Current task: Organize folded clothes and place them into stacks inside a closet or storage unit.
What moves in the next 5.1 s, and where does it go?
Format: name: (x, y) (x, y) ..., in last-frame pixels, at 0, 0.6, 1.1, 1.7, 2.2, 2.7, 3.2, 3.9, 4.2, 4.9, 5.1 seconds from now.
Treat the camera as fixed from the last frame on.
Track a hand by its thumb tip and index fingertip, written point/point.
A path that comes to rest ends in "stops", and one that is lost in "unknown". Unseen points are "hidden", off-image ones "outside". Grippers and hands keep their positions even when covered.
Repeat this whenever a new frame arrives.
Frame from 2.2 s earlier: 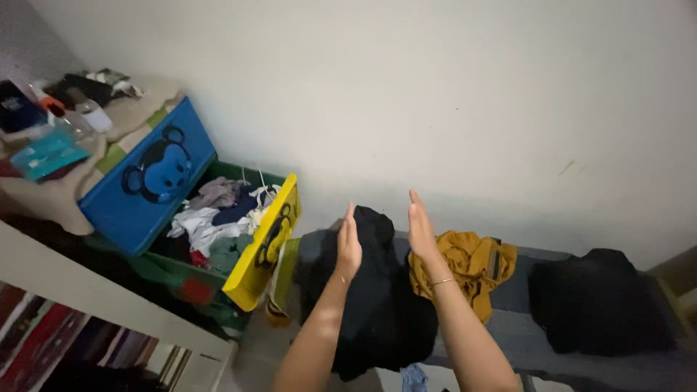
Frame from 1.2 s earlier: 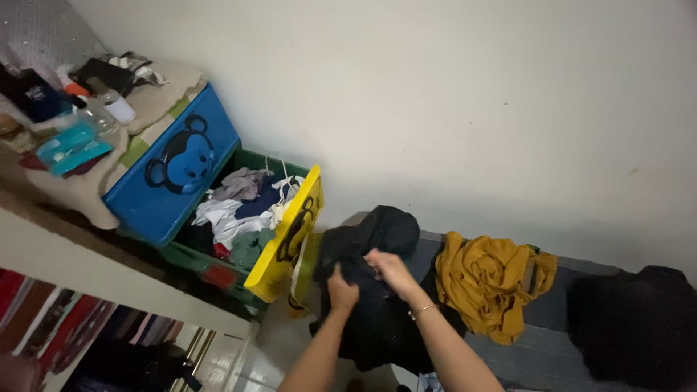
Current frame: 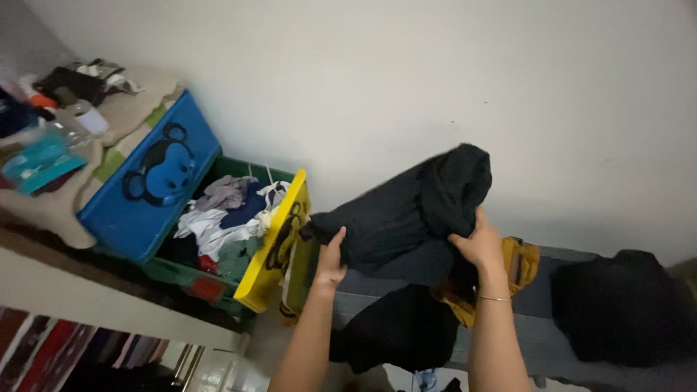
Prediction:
dark charcoal long-sleeved garment: (405, 218) (406, 251) (427, 240) (445, 248) (454, 235) (453, 231) (455, 245) (453, 262) (447, 268) stops
left hand: (342, 229)/(349, 225) (348, 256)/(327, 272) (313, 244)/(299, 244) (326, 263)/(301, 256) (334, 234)/(314, 228) (321, 240)/(318, 241) (321, 252)/(306, 251) (347, 260)/(327, 250) (329, 284)/(319, 278) (345, 320)/(346, 310) (347, 290)/(348, 287)
right hand: (450, 236)/(467, 208) (449, 278)/(458, 238) (551, 258)/(546, 242) (515, 292)/(539, 256) (424, 265)/(415, 259) (510, 192)/(504, 202) (494, 283)/(508, 267) (548, 307)/(546, 292) (539, 324)/(539, 318) (555, 281)/(577, 276) (529, 271)/(552, 246)

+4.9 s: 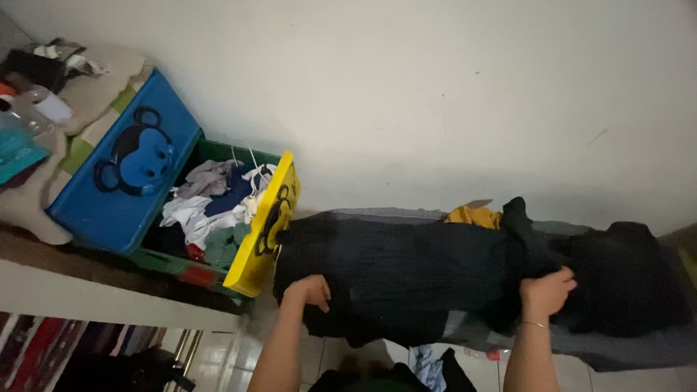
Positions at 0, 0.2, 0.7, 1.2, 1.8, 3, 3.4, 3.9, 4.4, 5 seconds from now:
dark charcoal long-sleeved garment: (419, 267) (420, 270) (418, 284) (419, 259) (417, 258) (444, 256) (443, 235) (423, 232) (422, 235) (412, 238)
left hand: (325, 313)/(327, 302) (328, 282)/(330, 279) (321, 250)/(327, 224) (315, 212)/(311, 207) (350, 248)/(349, 218) (357, 294)/(354, 285) (322, 236)/(313, 220) (307, 230)/(302, 232) (300, 230)/(298, 235) (300, 229)/(290, 227)
right hand: (540, 274)/(563, 269) (512, 266)/(537, 240) (486, 257)/(493, 251) (505, 218)/(508, 211) (442, 260)/(440, 236) (648, 321)/(651, 311) (635, 214)/(645, 207) (494, 238)/(529, 245) (542, 243)/(543, 253) (501, 238)/(520, 236)

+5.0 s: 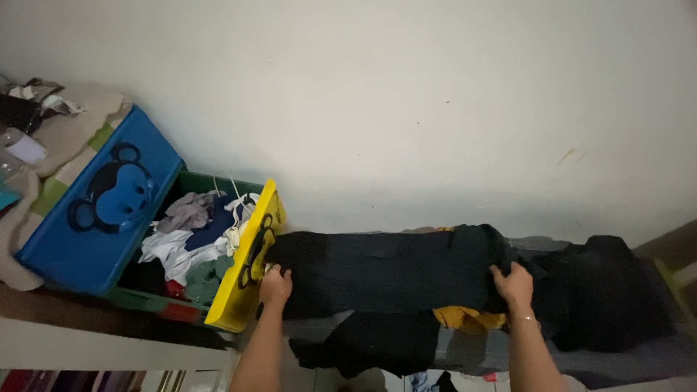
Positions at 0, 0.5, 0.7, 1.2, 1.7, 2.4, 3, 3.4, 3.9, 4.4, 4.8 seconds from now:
dark charcoal long-sleeved garment: (403, 270) (400, 269) (399, 268) (407, 272) (405, 273) (432, 267) (430, 269) (418, 261) (410, 266) (410, 259) (411, 251)
left hand: (289, 267)/(279, 265) (294, 262)/(278, 251) (323, 286)/(311, 263) (327, 291)/(315, 268) (394, 299)/(397, 270) (432, 240)/(431, 241) (378, 216)/(384, 217) (281, 225)/(291, 217) (278, 264)/(276, 248) (284, 256)/(289, 257) (287, 229)/(284, 225)
right hand: (490, 265)/(509, 262) (485, 261)/(510, 248) (492, 285)/(515, 273) (511, 278)/(537, 265) (479, 255)/(517, 243) (489, 212)/(501, 205) (455, 266)/(446, 240) (457, 267)/(456, 253) (442, 272)/(440, 260) (439, 263)/(444, 249) (457, 263)/(465, 260)

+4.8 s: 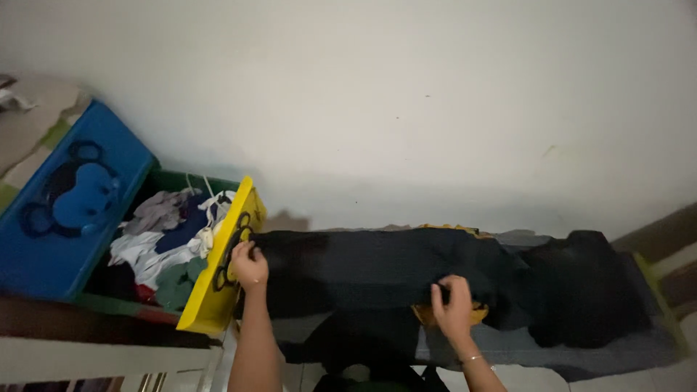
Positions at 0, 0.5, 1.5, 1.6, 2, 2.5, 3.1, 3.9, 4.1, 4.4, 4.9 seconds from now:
dark charcoal long-sleeved garment: (387, 270) (399, 272) (395, 266) (394, 266) (398, 270) (406, 277) (410, 278) (385, 271) (376, 266) (355, 256) (316, 270)
left hand: (256, 247)/(252, 243) (391, 301)/(387, 261) (381, 295)/(380, 267) (381, 296)/(380, 268) (384, 300)/(380, 271) (432, 286)/(441, 254) (456, 318)/(446, 266) (444, 317)/(415, 257) (428, 310)/(382, 257) (365, 257)/(378, 252) (287, 272)/(297, 246)
right hand: (434, 284)/(442, 281) (489, 280)/(475, 289) (530, 264)/(568, 281) (521, 263)/(569, 268) (528, 268)/(556, 264) (516, 273)/(519, 266) (526, 303)/(546, 304) (495, 250)/(504, 247) (470, 234)/(482, 225) (398, 223)/(411, 213) (283, 309)/(276, 266)

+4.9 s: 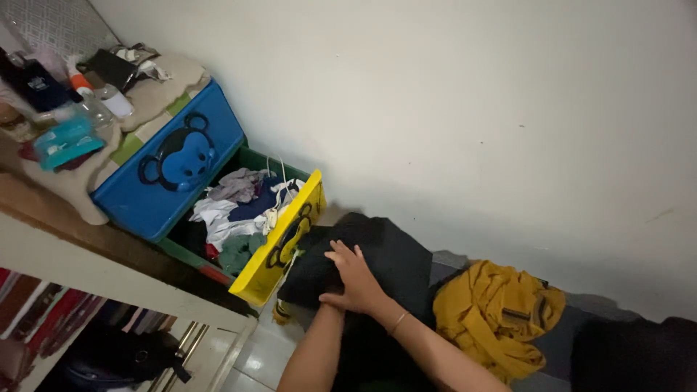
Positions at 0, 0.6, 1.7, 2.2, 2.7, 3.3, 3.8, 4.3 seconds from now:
dark charcoal long-sleeved garment: (362, 267) (361, 276) (372, 276) (363, 273) (361, 283) stops
left hand: (333, 261)/(348, 238) (352, 275)/(345, 240) (312, 259)/(310, 247) (294, 273)/(283, 272) (334, 243)/(337, 228) (332, 246)/(328, 242) (338, 247)/(332, 235) (400, 317)/(425, 341)
right hand: (324, 296)/(327, 253) (432, 273)/(440, 276) (385, 338)/(391, 284) (403, 334)/(405, 326) (436, 258)/(440, 250) (436, 265)/(444, 261) (416, 281)/(445, 272) (425, 263)/(434, 266)

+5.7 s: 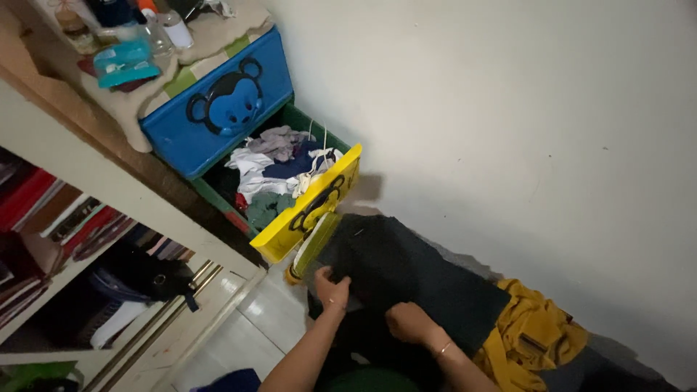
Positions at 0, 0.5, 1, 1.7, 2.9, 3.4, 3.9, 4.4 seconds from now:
dark charcoal long-sleeved garment: (405, 283) (416, 272) (420, 248) (365, 244) outside outside outside outside
left hand: (346, 276)/(334, 265) (393, 277)/(383, 281) (398, 253)/(400, 252) (286, 216)/(320, 215) outside outside outside outside
right hand: (393, 324)/(396, 325) (428, 247)/(441, 226) (445, 234)/(442, 218) (410, 208)/(391, 206) outside outside outside outside

